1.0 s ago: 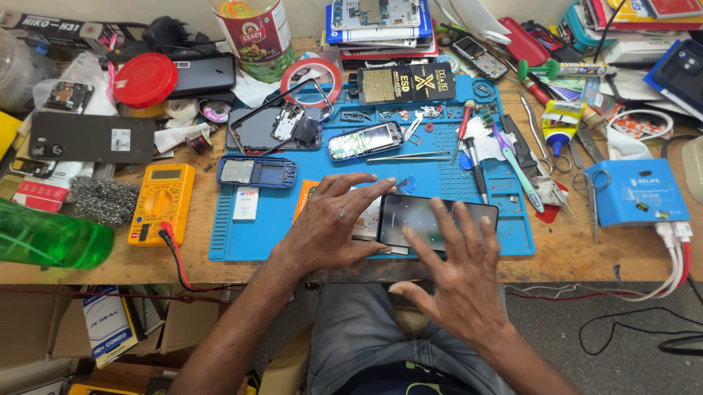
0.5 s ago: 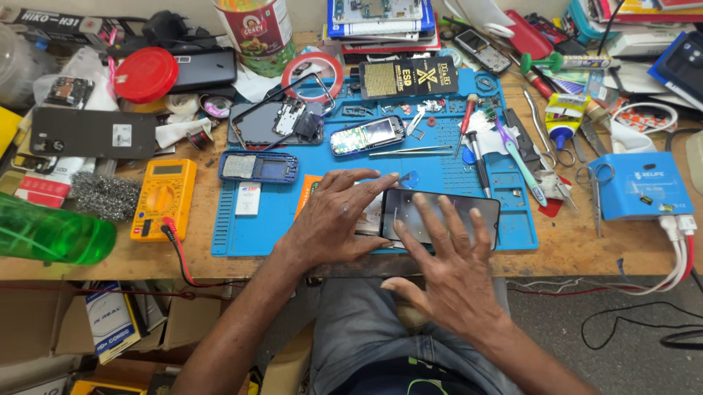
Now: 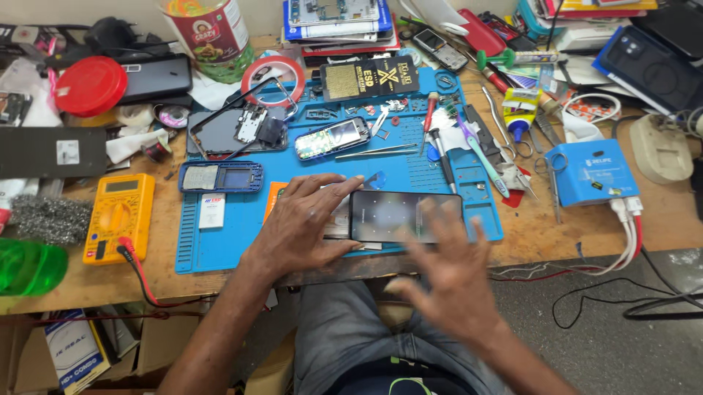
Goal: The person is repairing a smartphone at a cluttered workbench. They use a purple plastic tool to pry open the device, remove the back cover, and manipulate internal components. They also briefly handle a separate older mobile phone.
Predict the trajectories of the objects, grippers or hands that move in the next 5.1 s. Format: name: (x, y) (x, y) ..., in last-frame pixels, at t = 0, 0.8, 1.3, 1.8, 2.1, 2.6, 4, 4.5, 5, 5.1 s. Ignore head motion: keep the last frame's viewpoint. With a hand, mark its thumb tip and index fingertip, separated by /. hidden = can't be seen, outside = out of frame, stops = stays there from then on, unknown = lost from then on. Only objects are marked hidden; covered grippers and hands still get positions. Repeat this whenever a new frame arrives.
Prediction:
black smartphone display panel: (406, 217) (404, 216) (403, 214) (407, 207) (396, 172) (352, 163) stops
opened smartphone body with exposed battery and board: (337, 219) (325, 215) (323, 210) (325, 205) (339, 220) (359, 223) (358, 238) (348, 239) stops
flat orange and white box: (276, 199) (341, 242) (333, 237) (320, 235) (337, 258) (378, 255) (383, 262) stops
left hand: (358, 248)/(360, 172) (326, 254)/(335, 175) (302, 245)/(325, 176) (323, 187)/(321, 191) (323, 201)/(330, 199) (351, 244)/(344, 209) (353, 270)/(346, 227) (344, 274)/(336, 232) (359, 296)/(338, 232) (359, 294)/(339, 232)
right hand: (400, 277)/(414, 222) (434, 247)/(432, 179) (426, 246)/(415, 180) (431, 237)/(401, 169) (439, 159)/(373, 134) (356, 137)/(316, 147) (381, 223)/(390, 231) (377, 224)/(387, 238) stops

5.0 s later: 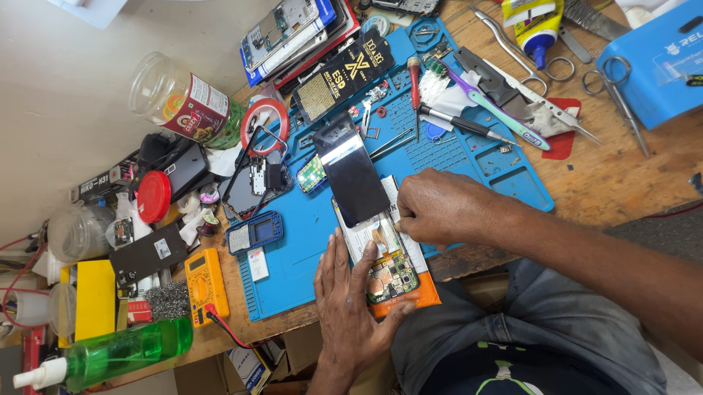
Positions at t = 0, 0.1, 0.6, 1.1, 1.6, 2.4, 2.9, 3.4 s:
black smartphone display panel: (350, 176) (350, 176) (350, 176) (350, 176) (372, 157) (360, 161) (353, 160) (355, 157)
left hand: (413, 303)/(370, 245) (414, 300)/(372, 244) (410, 289)/(375, 237) (289, 170)/(296, 143) (319, 111)/(330, 101) (277, 117)/(349, 93) (270, 112)/(339, 93) (275, 115)/(341, 93)
right hand: (407, 226)/(423, 237) (409, 226)/(424, 238) (409, 221)/(425, 228) (396, 160)/(397, 150) (376, 158)/(363, 142) (392, 216)/(369, 162) (390, 229)/(357, 179) (400, 248)/(369, 199)

